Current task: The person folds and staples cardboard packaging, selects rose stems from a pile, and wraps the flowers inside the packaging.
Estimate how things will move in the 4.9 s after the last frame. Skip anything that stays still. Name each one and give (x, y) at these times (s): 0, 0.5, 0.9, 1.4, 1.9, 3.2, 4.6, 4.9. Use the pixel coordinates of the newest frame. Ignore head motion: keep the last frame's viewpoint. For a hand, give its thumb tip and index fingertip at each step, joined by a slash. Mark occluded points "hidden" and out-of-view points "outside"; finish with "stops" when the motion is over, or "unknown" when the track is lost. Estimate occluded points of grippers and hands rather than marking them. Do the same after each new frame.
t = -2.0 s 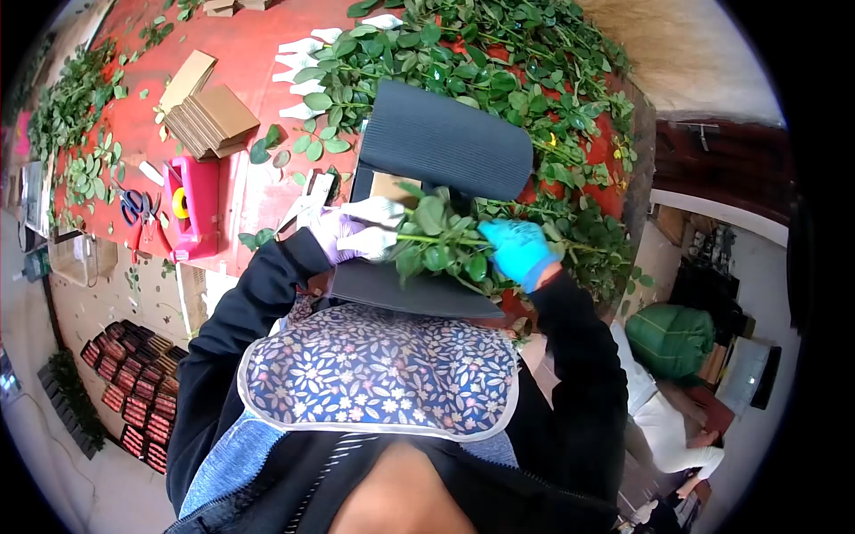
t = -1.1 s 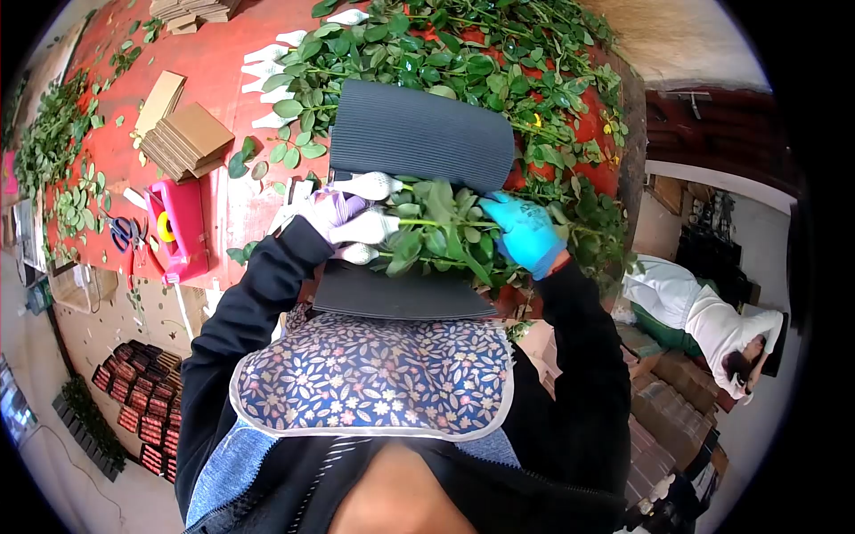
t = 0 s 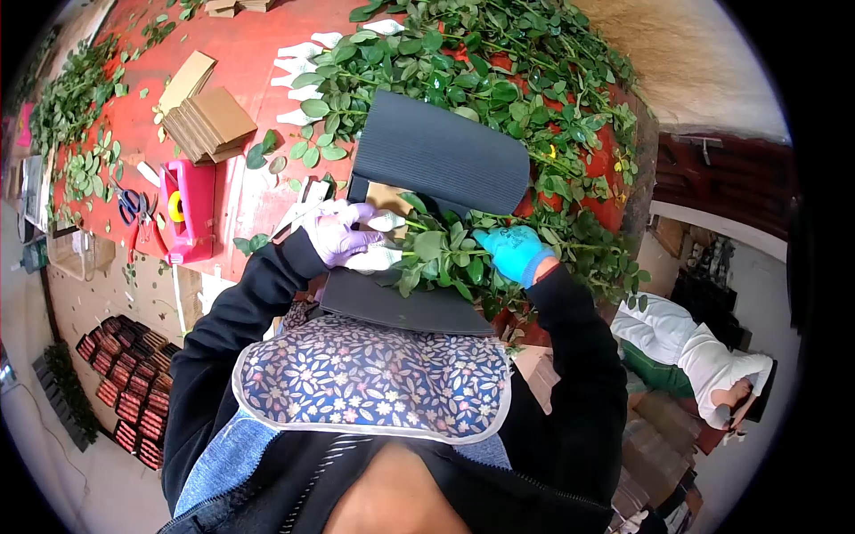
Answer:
leafy rose stem: (489, 51) (489, 51) (489, 51) (489, 51) (489, 51) (607, 34) (485, 225) (488, 224)
leafy rose stem: (474, 238) (489, 224) (475, 234) (473, 232) (479, 236) stops
white mesh bud sleeve: (385, 27) (385, 27) (385, 27) (385, 27) (385, 27) outside (392, 198) (399, 200)
white mesh bud sleeve: (383, 222) (399, 208) (386, 200) hidden hidden hidden (383, 221) (381, 221)
left hand: (364, 248)/(382, 236) (361, 242)/(380, 234) (365, 248)/(375, 237) (361, 258)/(392, 208) (367, 255)/(385, 210) (371, 258)/(389, 207) (364, 236)/(387, 208) (415, 212)/(416, 208)
right hand: (494, 250)/(480, 232) (508, 242)/(502, 219) (492, 243)/(489, 228) (483, 245)/(484, 212) (511, 242)/(514, 212) (619, 49)/(617, 22) (426, 219)/(429, 206) (432, 226)/(437, 217)

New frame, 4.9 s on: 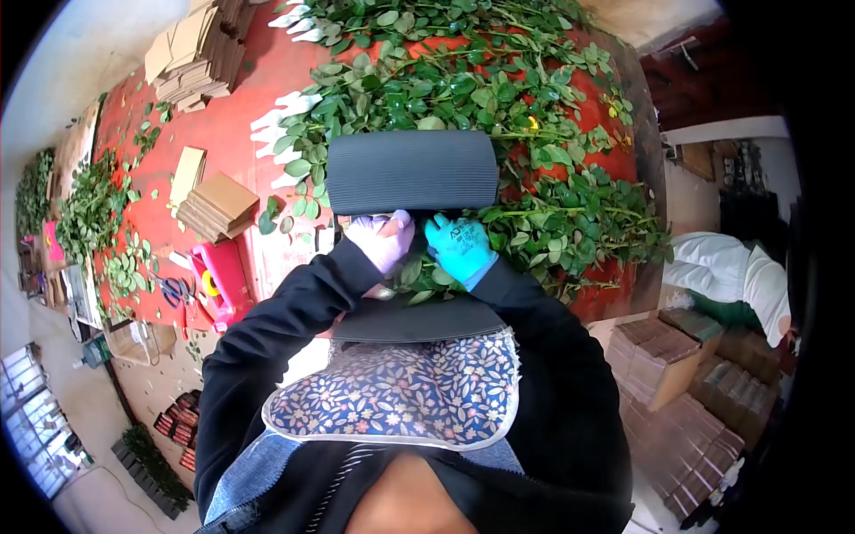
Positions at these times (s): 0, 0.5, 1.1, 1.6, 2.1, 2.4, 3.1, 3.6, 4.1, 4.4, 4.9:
white mesh bud sleeve: (382, 251) (381, 251) (379, 251) (346, 264) hidden hidden hidden hidden hidden hidden hidden
left hand: (405, 234)/(405, 230) (368, 258)/(368, 255) (372, 234)/(349, 220) (332, 250)/(333, 246) (352, 246)/(343, 254) (285, 245)/(290, 237) (391, 270)/(394, 255) (400, 272)/(403, 263) (335, 286)/(333, 282) (369, 291)/(355, 287) (366, 292)/(356, 293)
right hand: (434, 240)/(435, 230) (432, 240)/(426, 224) (435, 234)/(430, 220) (434, 233)/(428, 210) (431, 254)/(425, 222) (425, 247)/(420, 221) (429, 254)/(424, 228) (429, 273)/(433, 264) (433, 270)/(437, 268) (418, 289)/(418, 274) (411, 291)/(423, 288)

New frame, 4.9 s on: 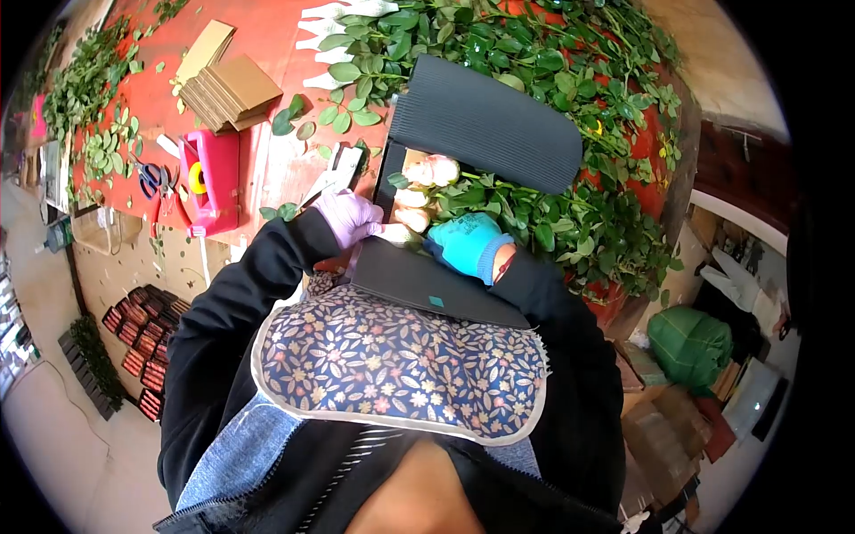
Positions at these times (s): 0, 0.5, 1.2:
white mesh bud sleeve: (393, 232) (249, 256) hidden
left hand: (383, 231)/(371, 230) (270, 271)/(265, 273) (409, 238)/(415, 200)
right hand: (431, 245)/(441, 244) (434, 242)/(444, 244) (438, 231)/(448, 227)

